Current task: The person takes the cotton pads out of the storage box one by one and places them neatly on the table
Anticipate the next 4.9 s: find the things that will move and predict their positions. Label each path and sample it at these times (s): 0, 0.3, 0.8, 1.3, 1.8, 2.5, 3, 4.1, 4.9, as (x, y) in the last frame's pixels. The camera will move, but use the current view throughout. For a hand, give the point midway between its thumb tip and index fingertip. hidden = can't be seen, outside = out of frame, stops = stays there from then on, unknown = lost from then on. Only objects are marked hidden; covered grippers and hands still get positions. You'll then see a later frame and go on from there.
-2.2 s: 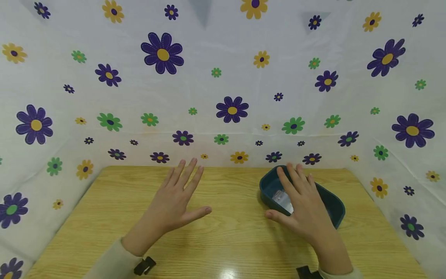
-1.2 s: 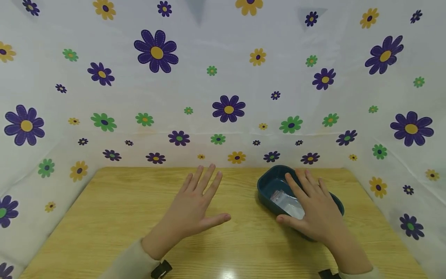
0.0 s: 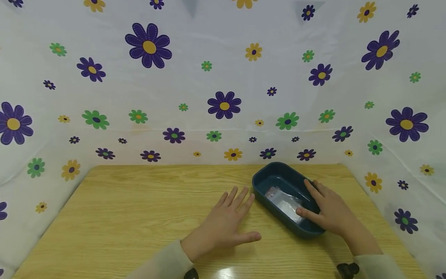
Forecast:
dark teal storage box: (289, 200) (270, 212) (265, 211) (256, 210) (243, 202) (233, 201) (233, 200) (217, 199) (205, 200)
right hand: (289, 192) (281, 195) (267, 204) (257, 211) (245, 206) (235, 200) unknown

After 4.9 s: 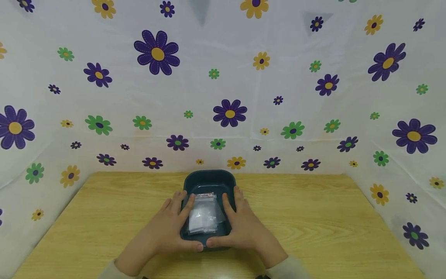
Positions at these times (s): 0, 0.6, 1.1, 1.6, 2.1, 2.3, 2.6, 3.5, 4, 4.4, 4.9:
clear zip bag with white cotton pad: (204, 213) (204, 213) (204, 213) (204, 213) (204, 213) (198, 213) (197, 213) (197, 213) (198, 209) (208, 205) (214, 202)
right hand: (209, 210) (206, 209) (210, 177) (209, 185) (208, 188) (208, 188) (200, 192) (191, 203) (195, 198) (205, 191) (212, 187)

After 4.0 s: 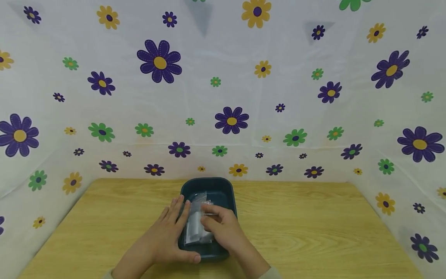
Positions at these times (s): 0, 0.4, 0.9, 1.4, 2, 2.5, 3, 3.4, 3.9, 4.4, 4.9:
clear zip bag with white cotton pad: (199, 217) (209, 213) (215, 210) (218, 209) (225, 205) (235, 202) (243, 199) (247, 198) (250, 198) (250, 200) (250, 202)
right hand: (197, 205) (207, 198) (214, 194) (216, 193) (223, 190) (233, 188) (241, 185) (245, 184) (248, 184) (248, 185) (248, 187)

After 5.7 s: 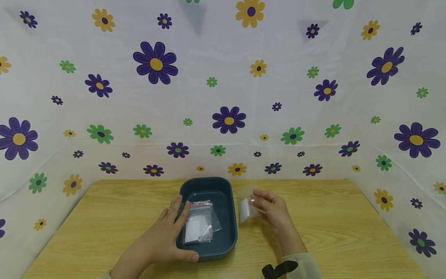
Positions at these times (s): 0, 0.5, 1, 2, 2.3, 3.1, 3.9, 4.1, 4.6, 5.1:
clear zip bag with white cotton pad: (247, 206) (246, 212) (245, 214) (244, 217) stops
right hand: (245, 191) (244, 196) (243, 200) (243, 203) (243, 199) (223, 189) (206, 197) (205, 198) (202, 198) (199, 201)

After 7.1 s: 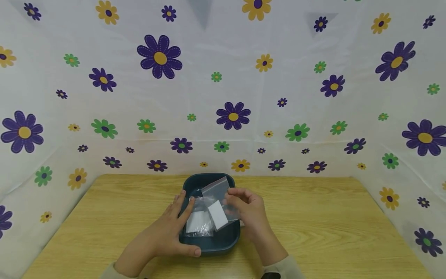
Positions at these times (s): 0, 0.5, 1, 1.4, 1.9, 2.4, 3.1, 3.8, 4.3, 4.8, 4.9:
clear zip bag with white cotton pad: (220, 204) (232, 200) (246, 194) (256, 192) (271, 192) (274, 195) (276, 200) (276, 206) (275, 209) stops
right hand: (221, 189) (231, 184) (243, 182) (253, 181) (265, 180) (269, 182) (270, 188) (270, 192) (270, 195) stops

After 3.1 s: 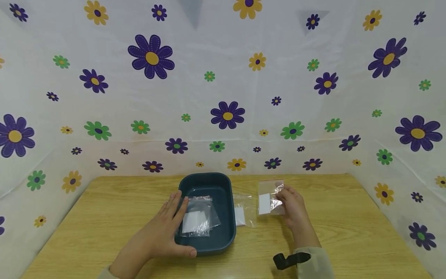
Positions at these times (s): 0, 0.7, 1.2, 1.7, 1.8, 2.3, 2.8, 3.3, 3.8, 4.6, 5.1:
clear zip bag with white cotton pad: (271, 198) (272, 205) (270, 208) (270, 210) (270, 210) (269, 211) (268, 212) (264, 215) (264, 215) (264, 215) hidden
right hand: (266, 187) (266, 191) (266, 194) (267, 195) (267, 195) (269, 196) (270, 197) (268, 198) (253, 191) (238, 181) (235, 175)

